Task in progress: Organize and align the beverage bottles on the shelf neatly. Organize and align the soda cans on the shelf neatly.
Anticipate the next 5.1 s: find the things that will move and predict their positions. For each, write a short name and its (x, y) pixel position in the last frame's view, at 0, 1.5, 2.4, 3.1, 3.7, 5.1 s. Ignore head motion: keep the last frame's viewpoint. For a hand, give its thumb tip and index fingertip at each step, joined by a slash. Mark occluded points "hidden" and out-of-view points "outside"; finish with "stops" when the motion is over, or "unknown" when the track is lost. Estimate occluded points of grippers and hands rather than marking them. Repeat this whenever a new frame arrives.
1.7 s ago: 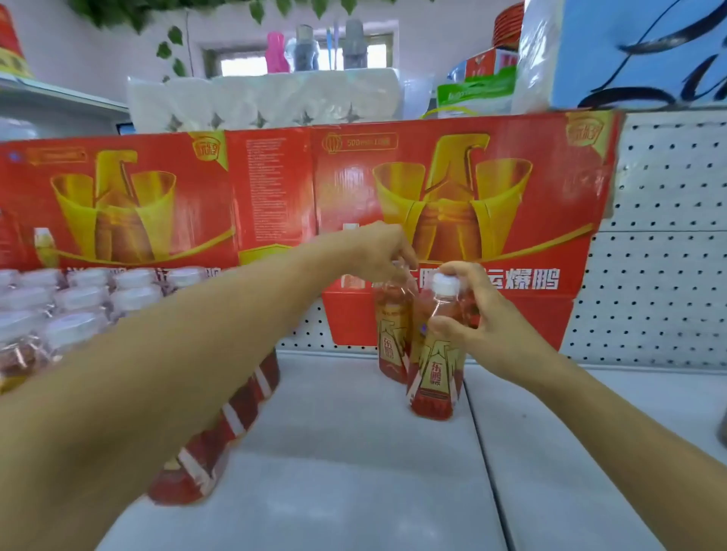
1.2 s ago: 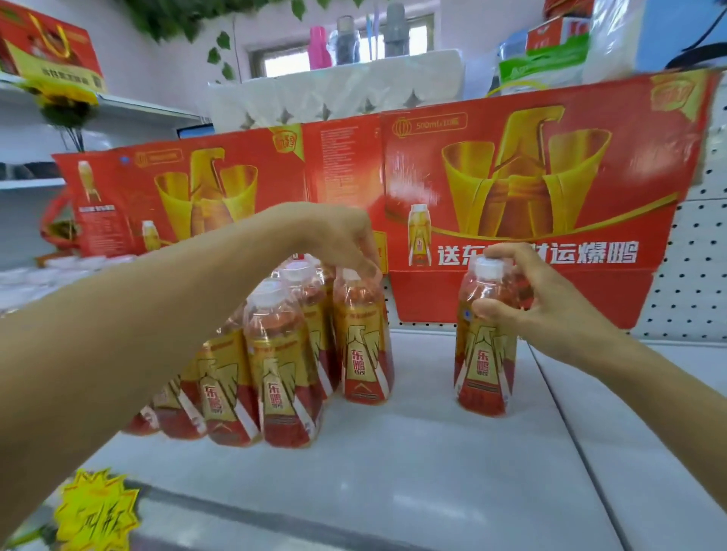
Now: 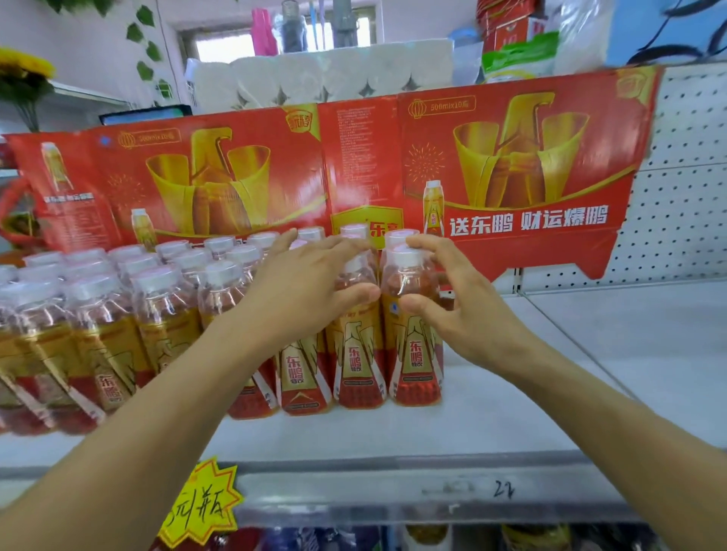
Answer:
gold Red Bull can: hidden outside (715, 311) (704, 308) (697, 305) (697, 305)
left hand: (382, 283)/(373, 232) outside outside/(713, 270) (704, 286)/(718, 272) outside outside
right hand: (400, 298)/(407, 234) outside outside outside outside outside

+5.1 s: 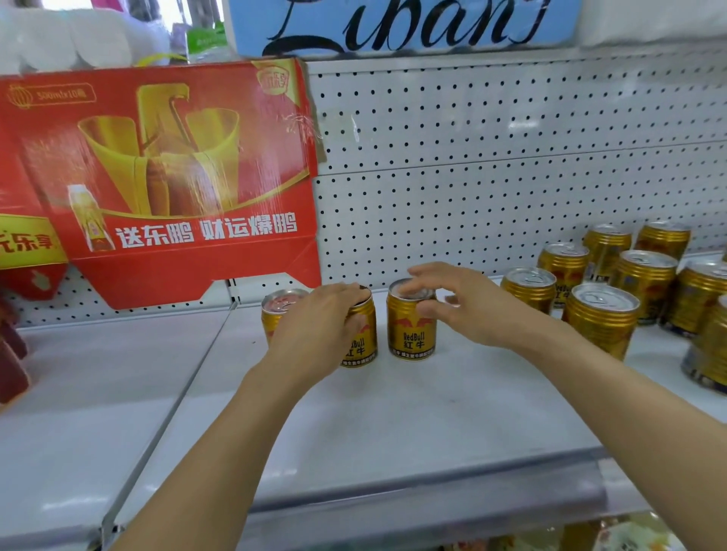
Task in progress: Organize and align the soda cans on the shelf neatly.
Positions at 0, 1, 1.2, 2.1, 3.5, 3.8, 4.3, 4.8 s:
gold Red Bull can: (527, 298) (470, 314) (468, 315) (481, 315) (470, 312) stops
gold Red Bull can: (599, 324) (599, 324) (599, 324) (569, 321) (525, 302) stops
gold Red Bull can: (710, 347) (710, 347) (710, 347) (710, 347) (710, 347) (715, 346) (472, 379) (288, 393)
gold Red Bull can: outside outside outside outside outside outside (582, 374) (355, 392)
left hand: (362, 311)/(368, 300) (420, 306)/(433, 283) (422, 306)/(433, 279) (484, 305)/(490, 276) outside outside/(703, 284) (525, 385)/(456, 311) (305, 408)/(274, 330)
right hand: (414, 300)/(397, 282) (471, 304)/(450, 285) (472, 305)/(450, 288) (558, 304)/(557, 293) outside outside (583, 390)/(586, 321) (336, 406)/(367, 342)

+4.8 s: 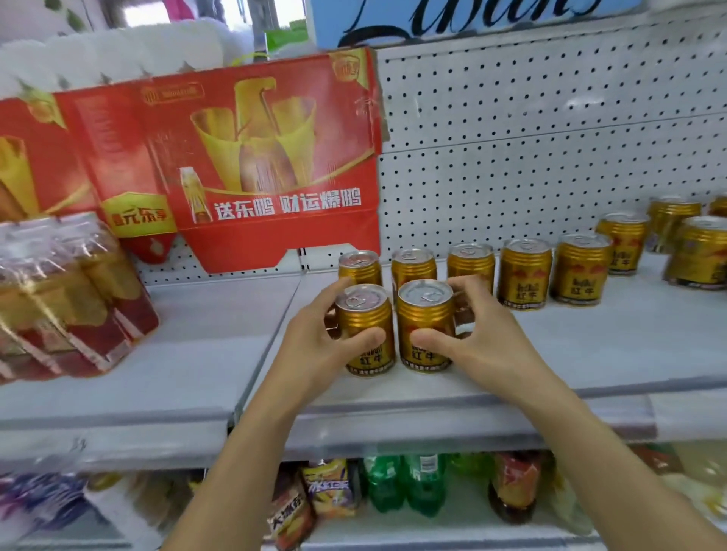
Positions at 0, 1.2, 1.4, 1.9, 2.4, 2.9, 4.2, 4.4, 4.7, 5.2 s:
gold Red Bull can: (621, 242) (621, 242) (621, 242) (621, 242) (621, 242) (621, 242) (621, 242) (621, 242) (621, 242) (649, 242)
gold Red Bull can: (426, 325) (424, 315) (408, 312) stops
gold Red Bull can: (710, 245) (710, 245) (710, 245) (710, 245) (713, 251) (694, 293) (498, 306) (499, 305) (499, 300) (499, 291)
gold Red Bull can: (699, 252) (699, 252) (699, 252) (699, 252) outside outside (544, 305) (547, 304) (554, 309) (554, 309)
left hand: (385, 334)/(357, 276) (379, 336)/(348, 282) (395, 321)/(349, 260) outside/(708, 232) outside/(701, 212) (724, 281)/(679, 239) (512, 303)/(504, 257) (512, 301)/(503, 258) (612, 276)/(583, 230) (698, 213)/(658, 187)
right hand: (412, 332)/(437, 284) (414, 327)/(428, 270) (433, 331)/(452, 265) outside outside outside (559, 299)/(554, 274) (560, 299)/(555, 271) (627, 296)/(618, 250) outside

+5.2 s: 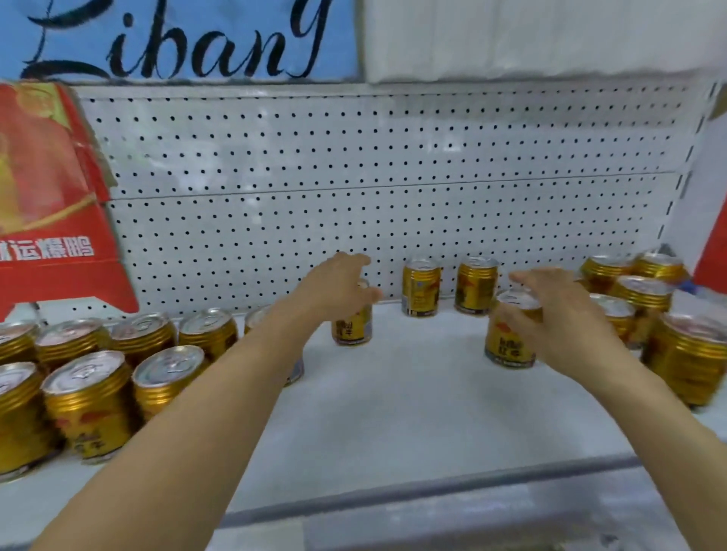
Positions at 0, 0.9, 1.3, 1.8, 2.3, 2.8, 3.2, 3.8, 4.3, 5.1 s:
gold Red Bull can: (276, 345) (276, 345) (278, 346) (259, 333) stops
gold Red Bull can: (352, 316) (329, 330) stops
gold Red Bull can: (188, 406) (188, 406) (188, 406) (188, 406) (186, 405) (176, 395) stops
gold Red Bull can: (513, 329) (408, 361) (380, 373) (295, 392) (247, 395) (256, 387) (256, 387) (256, 387) (256, 387) (259, 393)
gold Red Bull can: (420, 287) (420, 287) (420, 287) (420, 287) (420, 287) (420, 287) (427, 287) (426, 308) (375, 381) (343, 391)
gold Red Bull can: (476, 285) (476, 285) (476, 285) (476, 285) (476, 285) (476, 285) (477, 286) (471, 297) (432, 337) (407, 326)
left hand: (385, 290)/(372, 257) (328, 313)/(328, 279) (287, 339)/(300, 291) (226, 342)/(236, 314) (214, 375)/(220, 329) (259, 384)/(263, 330) (454, 276)/(437, 246) (451, 299)/(434, 280) (387, 385)/(395, 331) (292, 376)/(294, 317)
right hand: (500, 308)/(510, 276) (389, 353)/(383, 319) (361, 367)/(355, 334) (276, 381)/(271, 351) (227, 382)/(226, 352) (310, 387)/(306, 346) (476, 279)/(471, 258) (467, 283)/(462, 266) (433, 329)/(411, 292) (340, 359)/(325, 314)

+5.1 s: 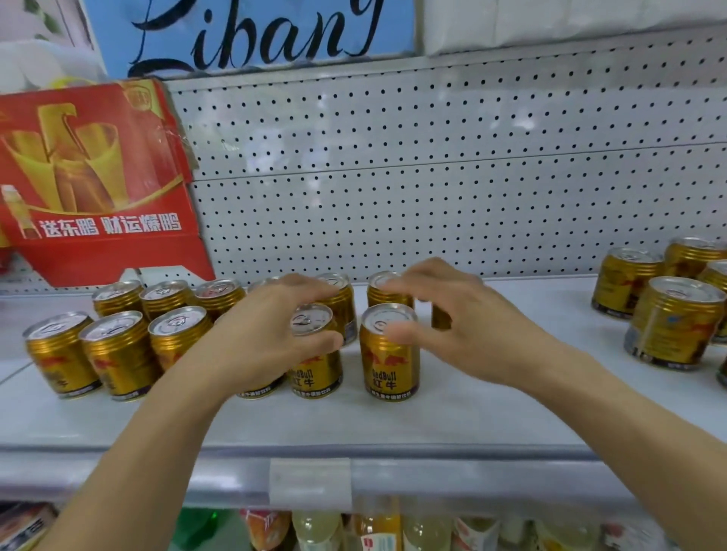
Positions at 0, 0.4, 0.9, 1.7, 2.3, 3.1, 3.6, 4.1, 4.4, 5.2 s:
gold Red Bull can: (390, 352) (385, 349) (397, 339) stops
gold Red Bull can: (672, 322) (672, 322) (672, 322) (648, 336) (490, 366) (470, 353) (469, 351) (475, 350) stops
gold Red Bull can: outside outside outside outside (600, 333) (590, 331) (570, 326) (562, 314) (505, 295) (505, 295)
gold Red Bull can: (626, 282) (626, 282) (626, 282) (626, 282) (626, 282) (626, 282) (626, 282) (626, 282) (626, 282) (625, 341)
gold Red Bull can: outside outside outside outside outside outside outside outside outside (720, 319)
left hand: (344, 335)/(347, 284) (328, 336)/(339, 296) (453, 361)/(448, 309) (712, 325)/(665, 280) (524, 366)/(514, 307) (490, 353)/(488, 309) (490, 359)/(485, 306) (507, 356)/(488, 307) (694, 302)/(668, 257) (691, 335)/(641, 284)
right hand: (388, 322)/(375, 282) (378, 346)/(363, 311) (489, 360)/(487, 310) outside (524, 297)/(504, 257) (539, 299)/(538, 281) (545, 317)/(526, 287) (537, 307)/(517, 276) (708, 271)/(696, 252) (723, 314)/(706, 274)

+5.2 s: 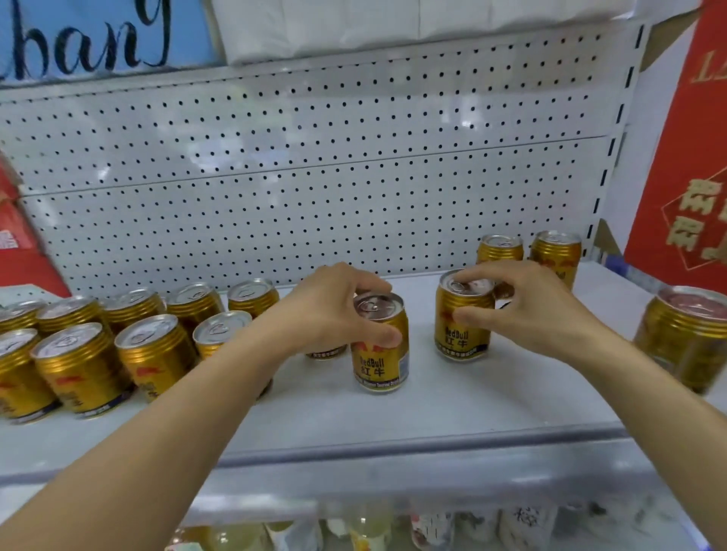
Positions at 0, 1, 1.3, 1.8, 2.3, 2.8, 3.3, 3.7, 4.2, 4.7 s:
gold Red Bull can: (326, 329) (322, 307) (321, 307) (328, 314) stops
gold Red Bull can: (379, 342) (311, 367) (311, 367) (311, 367) (311, 367) (311, 367) (311, 367) (311, 367) (313, 367) (315, 363)
gold Red Bull can: (463, 316) (381, 320) (375, 313) (376, 312) (376, 312) (376, 312) (377, 313) (379, 309) (370, 299) (370, 299)
gold Red Bull can: (499, 257) (499, 257) (499, 257) (499, 257) (502, 264) (443, 301) (431, 303) (431, 303) (430, 317) (444, 308)
gold Red Bull can: (554, 260) (554, 260) (554, 260) (554, 260) (553, 260) (507, 300) (499, 320) (441, 356) (382, 357) (382, 357)
left hand: (403, 335)/(394, 287) (327, 300)/(333, 276) (330, 299)/(334, 275) (466, 252)/(459, 215) (519, 256)/(507, 231) (464, 291)/(430, 273) (382, 314)/(389, 266) (382, 297)/(378, 267) (336, 365)/(340, 299) (332, 349)/(337, 293)
right hand: (455, 312)/(452, 275) (381, 316)/(369, 283) (374, 308)/(363, 276) (479, 253)/(473, 217) (546, 262)/(528, 233) (499, 300)/(480, 268) (489, 320)/(466, 277) (428, 357)/(412, 305) (386, 288)/(388, 274) (432, 307)/(421, 270)

